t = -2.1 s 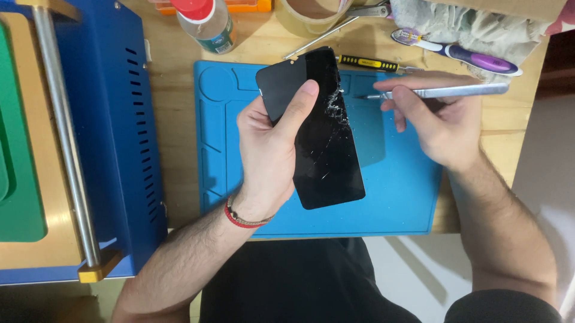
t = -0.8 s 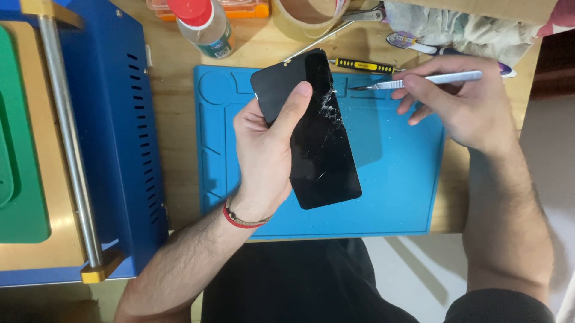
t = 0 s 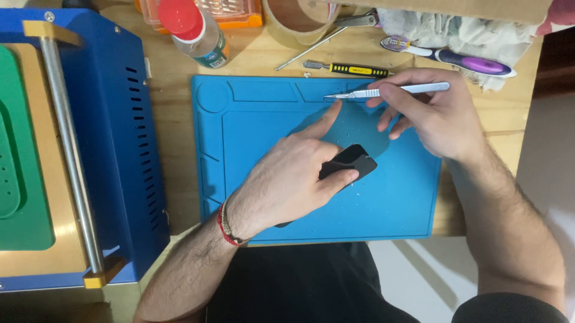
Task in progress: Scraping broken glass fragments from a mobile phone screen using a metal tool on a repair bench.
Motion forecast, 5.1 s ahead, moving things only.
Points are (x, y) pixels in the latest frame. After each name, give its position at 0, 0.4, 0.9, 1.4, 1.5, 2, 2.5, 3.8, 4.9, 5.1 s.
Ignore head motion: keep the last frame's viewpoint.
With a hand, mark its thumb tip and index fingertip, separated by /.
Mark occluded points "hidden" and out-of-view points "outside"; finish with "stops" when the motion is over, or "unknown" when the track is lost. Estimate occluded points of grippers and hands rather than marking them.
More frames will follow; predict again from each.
cracked black phone screen: (331, 169) (329, 163) (304, 146) (326, 163) (321, 158) (314, 154) (303, 140) (328, 155) (347, 157) (346, 155)
silver metal scalpel: (388, 92) (403, 83) (441, 71) (440, 94) (441, 92) (445, 71) (459, 69) (453, 108) (461, 129) (461, 130)
left hand: (356, 176)/(317, 185) (350, 171)/(309, 182) (316, 101)/(305, 125) (351, 128)/(316, 144) (348, 125)/(304, 148) (339, 116)/(308, 141) (299, 86)/(309, 86) (333, 122)/(323, 139) (351, 138)/(346, 126) (351, 138)/(343, 137)
right hand: (381, 88)/(370, 91) (398, 78)/(387, 80) (433, 68)/(439, 69) (413, 96)/(417, 96) (418, 92)/(421, 93) (435, 64)/(443, 69) (450, 58)/(457, 62) (425, 122)/(422, 111) (423, 118)/(438, 120) (422, 120)/(441, 121)

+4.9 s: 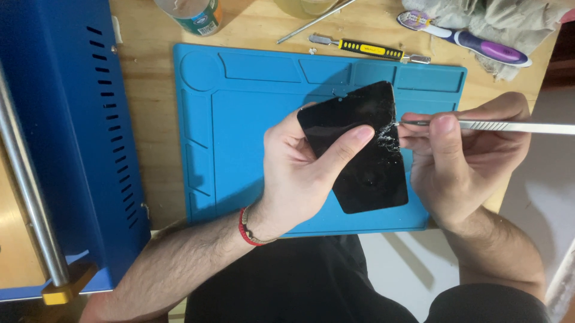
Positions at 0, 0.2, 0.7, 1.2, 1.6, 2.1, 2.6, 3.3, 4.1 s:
silver metal scalpel: (490, 126) (488, 127) (486, 122) (487, 123) (490, 117) (487, 118) (486, 121) (486, 122) (481, 117)
left hand: (367, 132)/(361, 116) (368, 132)/(357, 130) (371, 133)/(356, 134) (370, 128)/(365, 109) stops
right hand: (448, 111)/(461, 114) (446, 114)/(464, 115) (441, 110)/(458, 116) (439, 108)/(456, 110) (444, 104)/(460, 107) (437, 110)/(459, 109) (442, 108)/(465, 108) (440, 112)/(462, 109) (433, 111)/(454, 114)

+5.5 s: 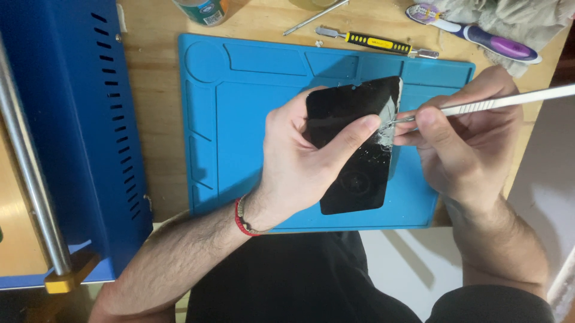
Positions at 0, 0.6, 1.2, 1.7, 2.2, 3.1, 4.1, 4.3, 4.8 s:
cracked black phone screen: (352, 150) (350, 148) (343, 154) (341, 154) (340, 153) (342, 155) (336, 151) stops
silver metal scalpel: (480, 106) (486, 111) (471, 114) (461, 111) (463, 113) (472, 115) (466, 105) (463, 97) (460, 104)
left hand: (374, 119)/(367, 100) (371, 115)/(364, 103) (361, 112)/(359, 108) (361, 111)/(357, 100) (358, 110)/(351, 114) (358, 103)/(352, 108) (357, 100)/(356, 100) (358, 101)/(353, 107) (361, 103)/(347, 116)
right hand: (422, 109)/(450, 103) (428, 106)/(448, 108) (413, 117)/(426, 120) (411, 116)/(422, 119) (409, 114)/(421, 120) (412, 113)/(425, 112) (410, 113)/(424, 109) (405, 117)/(418, 109) (400, 124)/(411, 116)

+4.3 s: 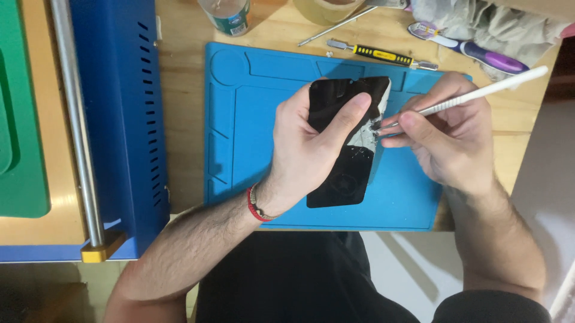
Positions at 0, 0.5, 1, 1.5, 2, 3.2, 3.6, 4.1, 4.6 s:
silver metal scalpel: (458, 100) (456, 106) (458, 102) (456, 102) (460, 105) (467, 112) (461, 112) (459, 111) (450, 111)
left hand: (364, 98)/(359, 105) (367, 100)/(354, 113) (373, 108)/(359, 119) (372, 106)/(355, 121) (376, 109)/(354, 127) (357, 91)/(349, 101) (354, 88)/(343, 104) stops
right hand: (407, 118)/(418, 111) (401, 123)/(412, 117) (401, 132)/(412, 122) (399, 129)/(410, 121) (415, 134)/(417, 127) (421, 130)/(417, 125) (409, 124)/(418, 119) (403, 127)/(416, 120) (397, 128)/(414, 120)

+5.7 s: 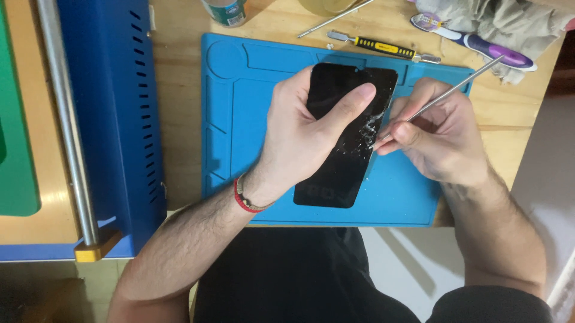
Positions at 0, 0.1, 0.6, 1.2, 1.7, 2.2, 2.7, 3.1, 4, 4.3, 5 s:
cracked black phone screen: (341, 138) (340, 136) (339, 136) (339, 140) (341, 143) (343, 148) (342, 147) (342, 147) (333, 125) (342, 134) (330, 125)
silver metal scalpel: (438, 100) (439, 100) (458, 101) (455, 106) (449, 108) (445, 108) (447, 106) (448, 108) (461, 125) (423, 157) (414, 119)
left hand: (368, 87)/(347, 105) (367, 86)/(354, 95) (365, 86)/(352, 97) (370, 90)/(341, 111) (376, 98)/(352, 114) (382, 106)/(366, 123) (380, 104)/(368, 112) (380, 105)/(372, 112) (350, 72)/(342, 79) (364, 87)/(357, 95) (350, 71)/(331, 94)
right hand: (396, 131)/(401, 123) (396, 129)/(401, 122) (406, 124)/(413, 117) (405, 141)/(410, 132) (399, 143)/(406, 136) (394, 143)/(403, 137) (402, 142)/(409, 133) (395, 142)/(404, 135) (403, 109)/(386, 100) (370, 134)/(374, 134) (376, 111)/(382, 98)

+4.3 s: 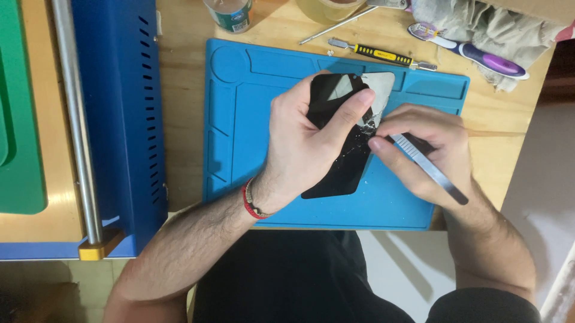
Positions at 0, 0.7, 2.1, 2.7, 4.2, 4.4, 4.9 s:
cracked black phone screen: (343, 138) (331, 130) (348, 143) (348, 145) stops
silver metal scalpel: (420, 161) (412, 125) (481, 117) (475, 102) (481, 110) (479, 106) (478, 111)
left hand: (365, 94)/(357, 101) (351, 79)/(333, 100) (375, 101)/(360, 109) stops
right hand: (369, 139)/(373, 139) (375, 117)/(381, 105) (426, 131)/(426, 117) (424, 112)/(419, 112) (415, 123)/(414, 118) (424, 118)/(422, 114) (415, 124)/(416, 116)

